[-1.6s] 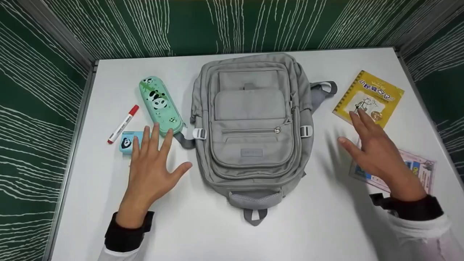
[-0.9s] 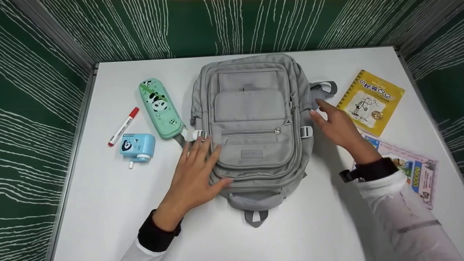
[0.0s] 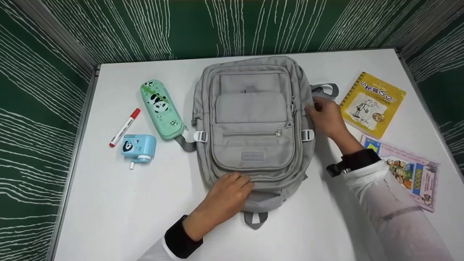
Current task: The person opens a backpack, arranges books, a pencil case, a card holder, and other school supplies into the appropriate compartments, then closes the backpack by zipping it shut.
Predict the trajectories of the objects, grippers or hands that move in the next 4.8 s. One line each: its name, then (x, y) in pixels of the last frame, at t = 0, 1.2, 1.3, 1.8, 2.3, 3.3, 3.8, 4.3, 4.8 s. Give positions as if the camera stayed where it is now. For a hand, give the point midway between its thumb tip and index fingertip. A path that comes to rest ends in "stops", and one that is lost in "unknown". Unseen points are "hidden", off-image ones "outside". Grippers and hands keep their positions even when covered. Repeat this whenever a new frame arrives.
gray backpack: (253, 132) (259, 133) (260, 133) (264, 133) (267, 133) (270, 136) (271, 139) (273, 144) (274, 148)
left hand: (256, 187) (231, 180) (230, 179) (224, 171) (218, 163) (212, 154) (208, 149) (207, 146) (206, 143)
right hand: (315, 103) (325, 127) (327, 129) (330, 139) (330, 150) (328, 170) (320, 181) (315, 191) (310, 200)

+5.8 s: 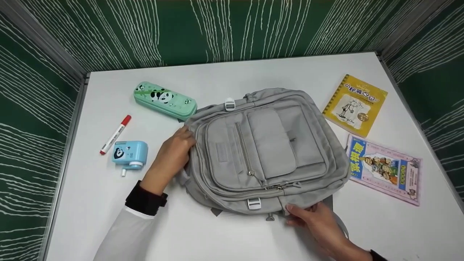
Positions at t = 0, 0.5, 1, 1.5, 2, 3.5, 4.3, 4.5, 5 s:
left hand: (199, 144) (201, 143) (249, 189) (273, 223) (275, 225) (219, 212) (186, 184) (182, 172) (179, 155)
right hand: (300, 201) (297, 206) (293, 218) (294, 211) (287, 209) stops

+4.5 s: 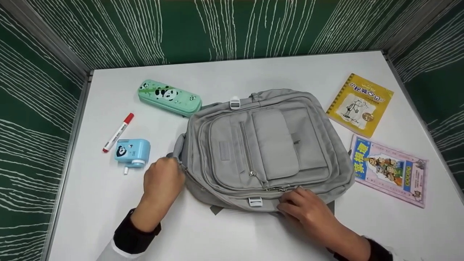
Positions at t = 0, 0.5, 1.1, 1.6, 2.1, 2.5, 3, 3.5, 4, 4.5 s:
gray backpack: (266, 149) (266, 149) (265, 147) (263, 146) (260, 145) (258, 144) stops
left hand: (184, 171) (181, 153) (180, 173) (186, 191) (195, 210) (210, 222) (233, 236) (259, 236) (271, 227) (264, 222)
right hand: (290, 209) (289, 209) (300, 202) (308, 190) (313, 174) (316, 160) (317, 149) (316, 139) (320, 133) (275, 202)

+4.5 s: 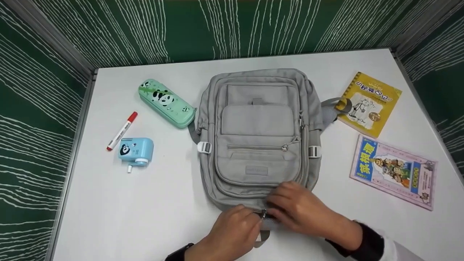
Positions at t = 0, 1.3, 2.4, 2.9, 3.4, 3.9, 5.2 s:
left hand: (267, 223) (208, 196) (198, 151) (200, 142) (202, 135) (228, 152) (253, 164)
right hand: (278, 203) (280, 212) (281, 216) (281, 218) (282, 219) (284, 207) (362, 150)

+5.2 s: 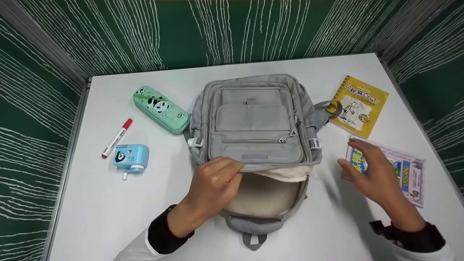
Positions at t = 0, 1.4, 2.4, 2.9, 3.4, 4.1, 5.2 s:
pink illustrated book: (384, 171) (386, 170) (389, 184) (326, 193) (282, 180) (268, 168) hidden
left hand: (248, 166) (249, 143) (248, 140) (248, 140) (250, 142) (250, 146) (250, 150)
right hand: (353, 151) (411, 180) (420, 175) (362, 179) (326, 181) (286, 163) (258, 162)

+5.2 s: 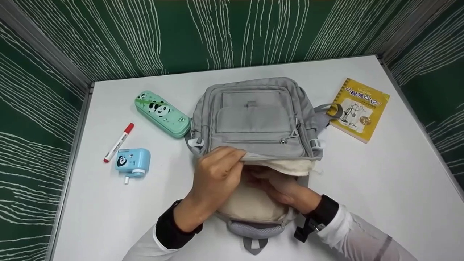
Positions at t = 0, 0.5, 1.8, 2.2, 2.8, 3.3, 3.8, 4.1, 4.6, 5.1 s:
yellow paperback book: (357, 110) (357, 110) hidden hidden (360, 109) (364, 110) (377, 124) (381, 134) (373, 151) (329, 210)
left hand: (249, 154) (250, 161) (254, 180) (252, 181) (253, 180) (252, 177) (252, 175) (252, 172) (253, 166) (251, 159)
right hand: (259, 166) (280, 197) unknown

